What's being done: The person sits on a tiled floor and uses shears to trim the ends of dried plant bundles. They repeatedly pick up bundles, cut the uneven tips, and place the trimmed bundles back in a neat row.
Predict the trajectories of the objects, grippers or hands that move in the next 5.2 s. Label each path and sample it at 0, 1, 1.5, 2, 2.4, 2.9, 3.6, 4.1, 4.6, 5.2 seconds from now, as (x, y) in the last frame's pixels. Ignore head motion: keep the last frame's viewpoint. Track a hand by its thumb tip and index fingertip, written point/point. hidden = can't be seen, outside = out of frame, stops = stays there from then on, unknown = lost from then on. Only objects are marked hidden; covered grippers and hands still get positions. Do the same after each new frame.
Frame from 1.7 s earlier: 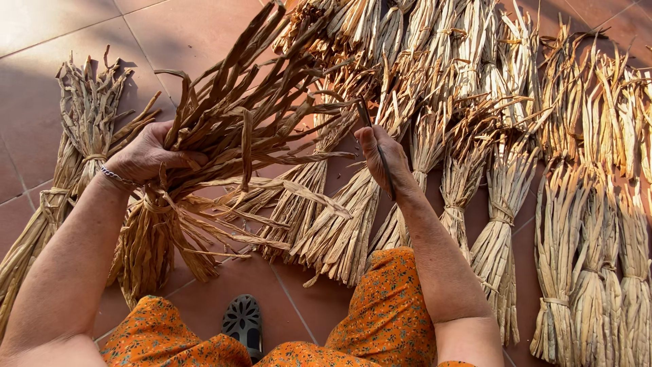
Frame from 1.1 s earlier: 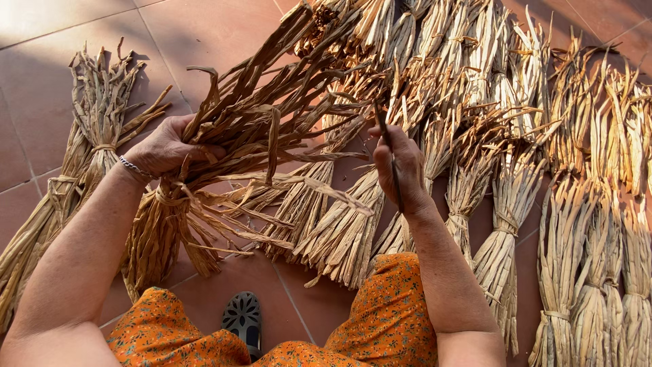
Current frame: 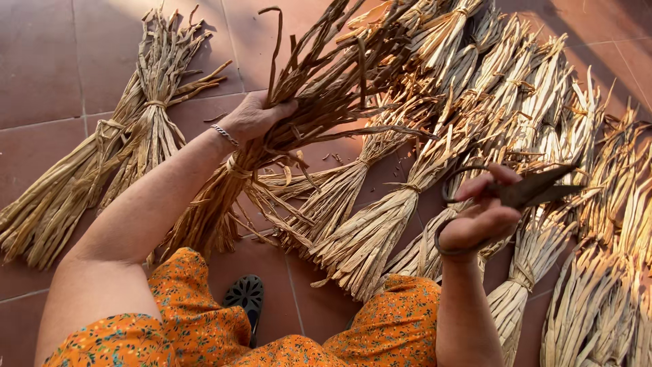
dark metal shears: (514, 194) (398, 174) (399, 190) (410, 183) (388, 190) (378, 200) (388, 198) (425, 180) (429, 175) (399, 198)
brown dried stalk bundle: (260, 148) (304, 169) (312, 173) (311, 177) (304, 184) (304, 185) (298, 185) (299, 193) (303, 187) (296, 188)
left hand: (294, 106)/(299, 104) (330, 150)/(322, 133) (331, 160)/(328, 140) (340, 168)/(331, 145) (339, 163)/(342, 162) (331, 157)/(335, 150) (319, 150)/(326, 147) (322, 161)/(328, 153) (328, 181)/(329, 152) (317, 150)/(321, 149)
right hand: (511, 212)/(484, 164) (375, 166)/(401, 162) (377, 185)/(406, 177) (397, 179)/(405, 180) (369, 184)/(385, 175) (371, 191)/(365, 198) (375, 187)/(376, 198) (437, 162)/(404, 173) (441, 167)/(410, 175) (379, 190)/(396, 184)

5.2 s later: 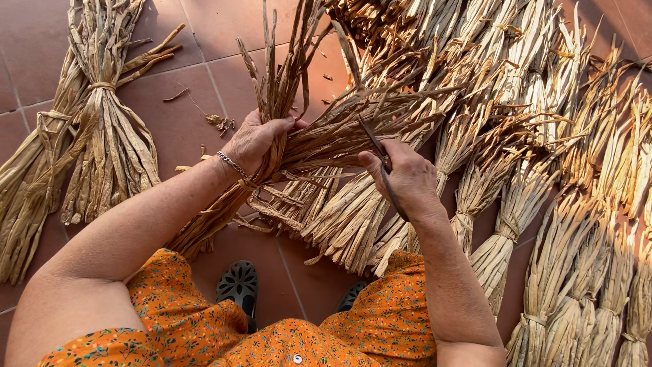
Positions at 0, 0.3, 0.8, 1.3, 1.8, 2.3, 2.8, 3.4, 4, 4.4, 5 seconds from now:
dark metal shears: (383, 163) (377, 160) (382, 155) (352, 174) (339, 174) (364, 162) (370, 144) (349, 159) (340, 162) (343, 160) (346, 168)
brown dried stalk bundle: (273, 163) (274, 166) (270, 162) (266, 158) (267, 161) (259, 158) (264, 161) (260, 157) (262, 156) (262, 158) (245, 154)
left hand: (290, 119)/(295, 117) (293, 123)/(294, 119) (292, 118)/(293, 115) (284, 109)/(287, 108) (289, 115)/(293, 115) (283, 109)/(283, 103) (300, 157)/(301, 129) (294, 144)/(295, 126) (294, 144)/(296, 127) (295, 149)/(298, 130) (275, 119)/(276, 112)
right hand: (362, 157)/(378, 147) (355, 156)/(376, 143) (365, 151)/(377, 153) (329, 182)/(355, 159) (322, 172)/(339, 163) (344, 162)/(352, 158) (351, 144)/(345, 147) (325, 164)/(352, 144) (321, 157)/(341, 156) (325, 153)/(345, 153) (327, 162)/(350, 171)

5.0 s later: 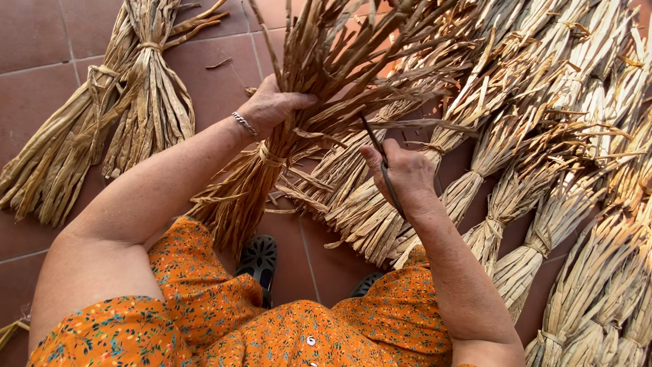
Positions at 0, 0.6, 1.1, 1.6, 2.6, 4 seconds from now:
dark metal shears: (382, 159) (399, 155) (437, 144) (435, 147) (467, 146) (358, 157)
brown dried stalk bundle: (280, 133) (276, 132) (271, 134) (269, 139) (257, 136) (268, 122)
left hand: (315, 100)/(317, 92) (301, 96)/(304, 85) (296, 102)/(302, 89) (295, 108)/(299, 94) (277, 101)/(287, 87) (285, 64)/(293, 54)
right hand: (363, 151)/(385, 163) (381, 145)/(395, 140) (429, 126)/(429, 137) (429, 134)/(425, 142) (472, 139)/(443, 145) (348, 144)/(339, 155)

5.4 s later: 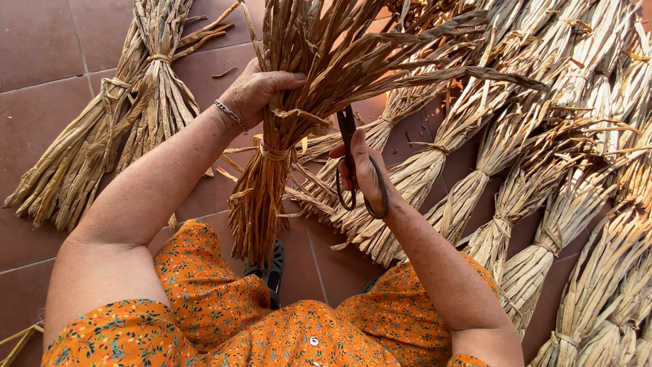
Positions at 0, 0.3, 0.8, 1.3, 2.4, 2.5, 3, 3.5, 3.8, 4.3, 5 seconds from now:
dark metal shears: (352, 153) (357, 154) (357, 164) (364, 153) (409, 136) (433, 136) (503, 127) (418, 157) (427, 153) (420, 152) (476, 206)
brown dried stalk bundle: (279, 131) (280, 129) (284, 136) (279, 133) (368, 112) (394, 104) (473, 92) (404, 104) (390, 118) (430, 71) (447, 23)
left hand: (299, 79)/(306, 71) (302, 79)/(308, 69) (311, 89)/(317, 75) (294, 81)/(301, 68) (354, 104)/(358, 64) (344, 139)/(342, 87) (351, 148)/(360, 131) (353, 141)/(354, 144) (337, 126)/(337, 137) (330, 173)/(337, 146) (335, 163)/(341, 135)
right hand: (363, 133)/(334, 158) (365, 131)/(338, 159) (361, 134)/(338, 162) (378, 127)/(349, 145) (380, 115)/(380, 103) (411, 105)/(404, 98) (516, 100)/(490, 83) (389, 150)/(396, 140) (395, 153)/(409, 140) (405, 139)/(408, 120) (471, 199)/(454, 188)

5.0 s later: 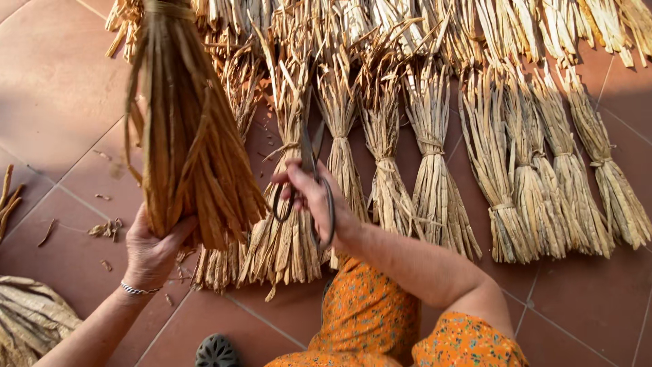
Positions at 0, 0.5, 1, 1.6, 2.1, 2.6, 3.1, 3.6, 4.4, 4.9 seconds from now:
dark metal shears: (308, 168) (336, 193) (366, 170) (327, 192) (364, 207) hidden hidden hidden hidden hidden
brown dried stalk bundle: (175, 51) (272, 2) hidden hidden hidden hidden hidden hidden hidden hidden
dried stalk bundle with splayed base: (232, 138) (232, 138) (232, 138) (232, 138) (232, 138) (232, 138) (232, 138) (236, 153) (227, 64) (282, 127)
full tan dried stalk bundle: (292, 148) (292, 148) (292, 148) (292, 148) (292, 148) (292, 148) (292, 148) (273, 132) (295, 49) (328, 114)
left hand: (191, 219)/(178, 193) (279, 163)/(267, 139) outside (254, 165)/(250, 152) (197, 186)/(187, 176) (249, 213)/(202, 192) (285, 231)/(257, 200) (262, 227)/(239, 198) (283, 199)/(235, 160) (302, 234)/(272, 198)
right hand: (293, 168)/(286, 166) (287, 228)/(282, 220) (309, 207)/(308, 197) (293, 224)/(292, 210) (354, 209)/(361, 196) (365, 269)/(378, 248) (367, 269)/(384, 242) (353, 259)/(374, 222) (310, 231)/(313, 207) (342, 206)/(354, 186)

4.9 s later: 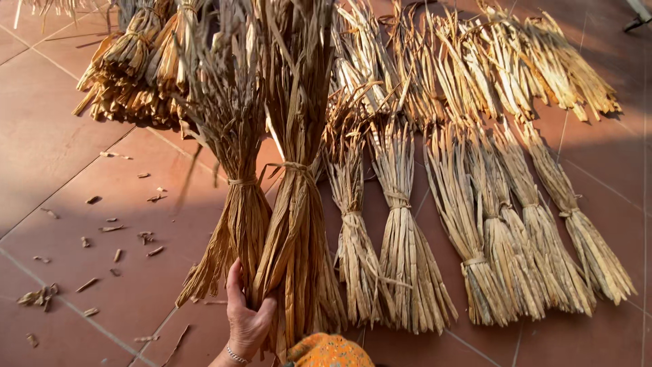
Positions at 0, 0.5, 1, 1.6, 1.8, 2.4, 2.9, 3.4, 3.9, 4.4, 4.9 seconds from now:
long tan dried stalk bundle: (328, 275) (328, 275) (328, 275) (328, 275) (328, 275) (233, 198) (215, 202) (217, 209) (242, 196) (311, 150) (415, 132)
slim ragged dried stalk bundle: (351, 213) (351, 213) (351, 213) (351, 213) (351, 213) (321, 226) (321, 214) hidden hidden hidden hidden
right hand: (311, 260)/(325, 238) outside (404, 183)/(398, 183) (351, 291)/(380, 268) (333, 296)/(375, 262) (322, 318)/(352, 277) (334, 288)/(353, 269) unknown

